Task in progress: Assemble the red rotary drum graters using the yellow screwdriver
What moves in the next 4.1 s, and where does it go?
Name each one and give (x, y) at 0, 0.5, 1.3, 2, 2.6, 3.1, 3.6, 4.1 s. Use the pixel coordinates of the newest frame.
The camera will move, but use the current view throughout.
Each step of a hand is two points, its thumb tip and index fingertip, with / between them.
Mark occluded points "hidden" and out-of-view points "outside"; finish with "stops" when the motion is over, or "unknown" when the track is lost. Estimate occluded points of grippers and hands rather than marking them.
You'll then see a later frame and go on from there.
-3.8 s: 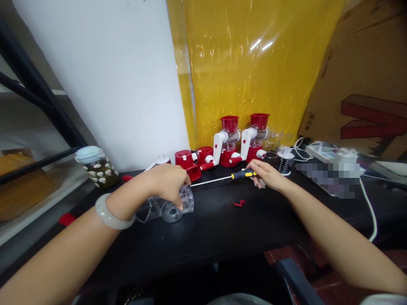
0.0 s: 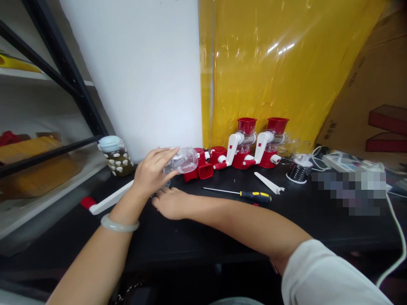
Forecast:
clear plastic grater housing: (177, 163) (176, 162) (177, 164) (191, 175) (193, 179) stops
left hand: (177, 168)/(179, 149) (175, 167)/(177, 148) (179, 169)/(178, 149) (206, 170)/(206, 157) (205, 174)/(206, 160) (206, 174)/(204, 164) stops
right hand: (158, 205)/(158, 205) (164, 209)/(163, 204) (173, 207)/(174, 207) (209, 147)/(210, 150) (204, 159)/(206, 161) (204, 160)/(204, 165) (203, 161)/(199, 161) (203, 161)/(200, 159)

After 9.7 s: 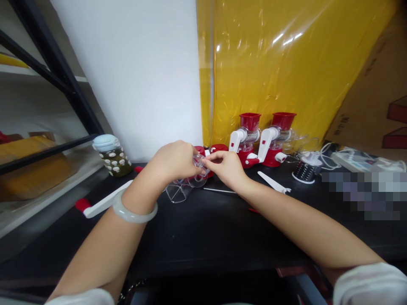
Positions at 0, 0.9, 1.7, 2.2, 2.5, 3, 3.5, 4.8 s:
yellow and black screwdriver: (230, 191) (230, 191) (230, 191) (236, 193) (238, 194) (246, 186) (254, 174) (245, 185)
clear plastic grater housing: (185, 180) (193, 167) (191, 167) (194, 166) (190, 168) (192, 167) (182, 163) (180, 166)
left hand: (204, 170)/(194, 166) (197, 165)/(192, 149) (198, 173)/(189, 152) (198, 171)/(188, 152) (195, 170)/(183, 153) (197, 180)/(192, 149) (181, 170)/(182, 150) (182, 175)/(186, 156)
right hand: (203, 161)/(203, 162) (201, 166)/(190, 159) unknown

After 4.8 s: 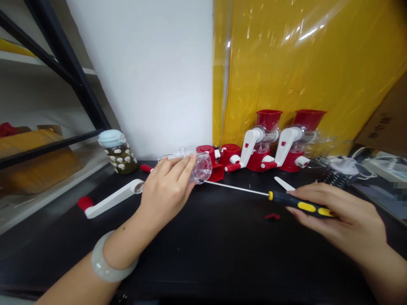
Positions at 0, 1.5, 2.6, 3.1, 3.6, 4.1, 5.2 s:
yellow and black screwdriver: (268, 195) (274, 196) (243, 166) (242, 169) (240, 172) (241, 168) (249, 173)
clear plastic grater housing: (188, 167) (188, 168) (178, 160) (177, 160) (177, 159) (178, 159) (183, 162)
left hand: (191, 178)/(196, 156) (191, 179)/(197, 158) (180, 170)/(184, 151) (179, 169)/(182, 149) (178, 168)/(181, 148) (179, 169)/(182, 148) (183, 172)/(188, 153)
right hand: (292, 209)/(293, 200) (326, 217)/(331, 205) (278, 159)/(276, 155) (275, 170)/(275, 161) (272, 179)/(275, 167) (276, 172)/(278, 162) (281, 170)/(291, 170)

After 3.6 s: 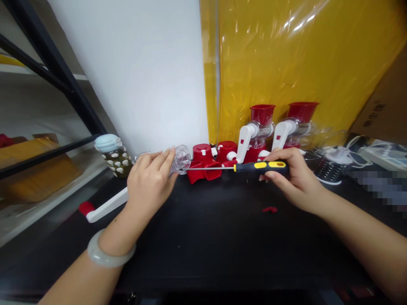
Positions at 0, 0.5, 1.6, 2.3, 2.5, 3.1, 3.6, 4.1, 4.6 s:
yellow and black screwdriver: (233, 169) (234, 164) (243, 169) (238, 172) (234, 169) (235, 174) (236, 171) (289, 154) (244, 193)
clear plastic grater housing: (172, 159) (173, 159) (178, 162) (175, 163) (171, 160) (172, 160) (172, 158) (148, 143) (175, 164)
left hand: (174, 169)/(175, 149) (175, 169)/(176, 149) (178, 172)/(182, 153) (179, 172)/(183, 155) (175, 169)/(176, 150) (177, 170)/(180, 152) (176, 168)/(179, 148) (159, 154)/(137, 124) (170, 156)/(162, 140)
right hand: (265, 174)/(267, 162) (268, 166)/(270, 156) (272, 164)/(282, 163) (268, 163)/(274, 171) (263, 178)/(269, 156) (259, 180)/(260, 174) (259, 171)/(264, 171) (327, 144)/(331, 139) (269, 181)/(264, 177)

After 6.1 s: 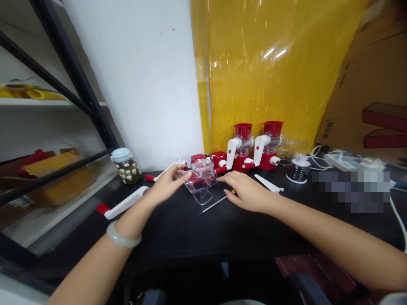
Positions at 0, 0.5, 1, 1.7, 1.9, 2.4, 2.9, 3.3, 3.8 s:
clear plastic grater housing: (201, 178) (208, 178) (218, 177) (224, 174) (225, 174) (226, 172) (226, 172) (230, 169) (233, 165)
red grater base with white knob: (198, 160) (198, 160) (198, 160) (199, 160) (199, 160) (198, 148) (181, 167) (195, 183) (197, 188)
left hand: (191, 174)/(187, 166) (207, 195)/(197, 172) (188, 172)/(188, 167) unknown
right hand: (225, 191)/(216, 181) (200, 197)/(212, 165) (226, 183)/(224, 163) (227, 183)/(234, 165) (228, 182)/(234, 164) (229, 181)/(235, 164) (230, 180)/(236, 163) (233, 175)/(241, 157) (238, 170)/(245, 154)

